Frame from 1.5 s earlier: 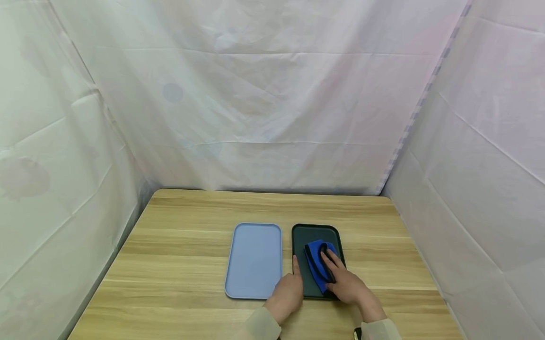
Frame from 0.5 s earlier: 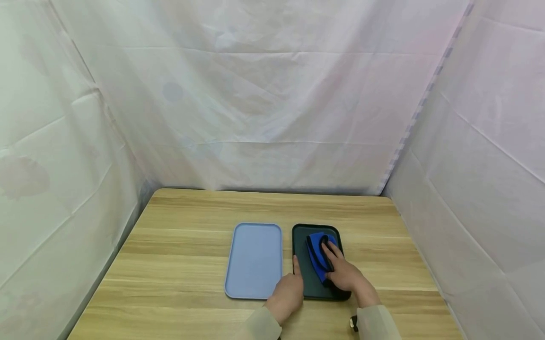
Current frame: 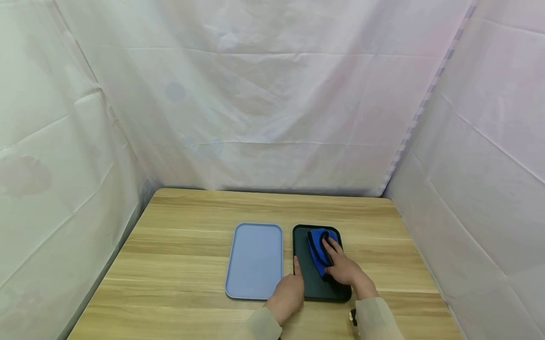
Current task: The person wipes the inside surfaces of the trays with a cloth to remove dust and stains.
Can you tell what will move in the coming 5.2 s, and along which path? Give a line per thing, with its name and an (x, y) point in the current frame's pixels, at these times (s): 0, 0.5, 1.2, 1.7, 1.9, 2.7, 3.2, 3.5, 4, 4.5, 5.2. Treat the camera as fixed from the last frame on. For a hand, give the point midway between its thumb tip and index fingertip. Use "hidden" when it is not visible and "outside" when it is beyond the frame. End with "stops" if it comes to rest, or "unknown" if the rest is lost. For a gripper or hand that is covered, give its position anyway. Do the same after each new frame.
blue cloth with black trim: (324, 252) (324, 249) (323, 247) (321, 246) (319, 247) (314, 247) (312, 248) (311, 249) (310, 254) (310, 258) (311, 261)
right hand: (325, 256) (325, 251) (321, 250) (316, 249) (315, 249) (307, 250) (306, 251) (306, 253) (305, 258) (305, 263) (305, 267)

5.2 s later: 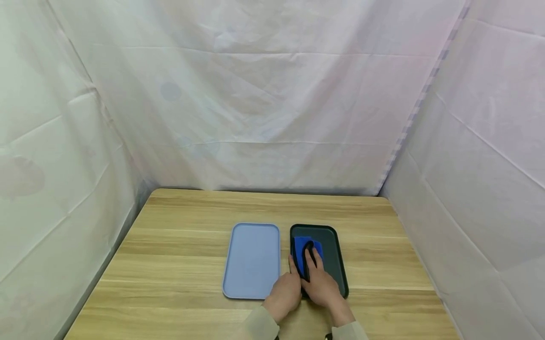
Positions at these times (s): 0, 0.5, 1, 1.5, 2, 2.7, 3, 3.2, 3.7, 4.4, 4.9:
blue cloth with black trim: (307, 261) (308, 263) (311, 265) (317, 266) (321, 264) (322, 260) (322, 257) (322, 255) (321, 251) (321, 246) (318, 246)
right hand: (302, 266) (306, 270) (312, 272) (317, 272) (320, 271) (322, 264) (321, 260) (321, 258) (320, 253) (319, 248) (315, 248)

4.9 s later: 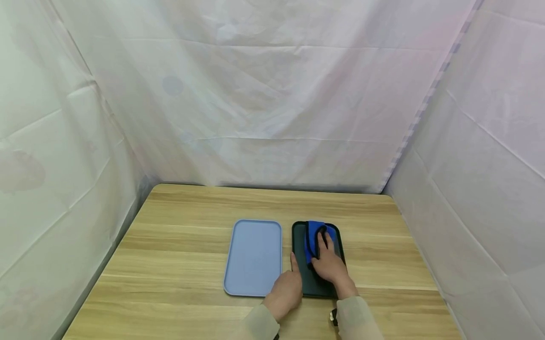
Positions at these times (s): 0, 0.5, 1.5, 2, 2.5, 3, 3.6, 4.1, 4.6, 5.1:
blue cloth with black trim: (320, 245) (315, 244) (310, 245) (309, 249) (309, 252) (309, 255) (309, 259) (311, 262) (316, 262) (321, 262)
right hand: (317, 246) (311, 246) (303, 249) (303, 253) (302, 256) (303, 260) (304, 265) (308, 267) (313, 268) (318, 268)

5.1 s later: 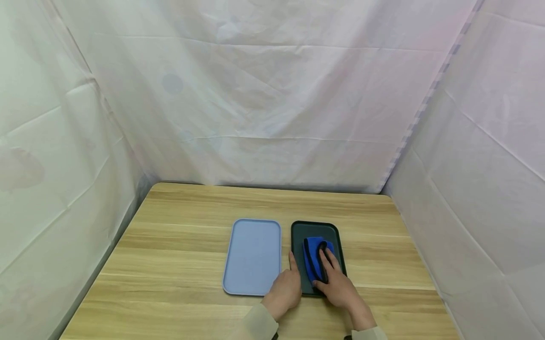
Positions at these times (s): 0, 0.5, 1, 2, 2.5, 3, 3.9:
blue cloth with black trim: (320, 262) (322, 260) (323, 256) (323, 248) (323, 245) (328, 236) (362, 237)
right hand: (317, 267) (320, 265) (320, 260) (320, 250) (321, 246) (329, 239) (362, 239)

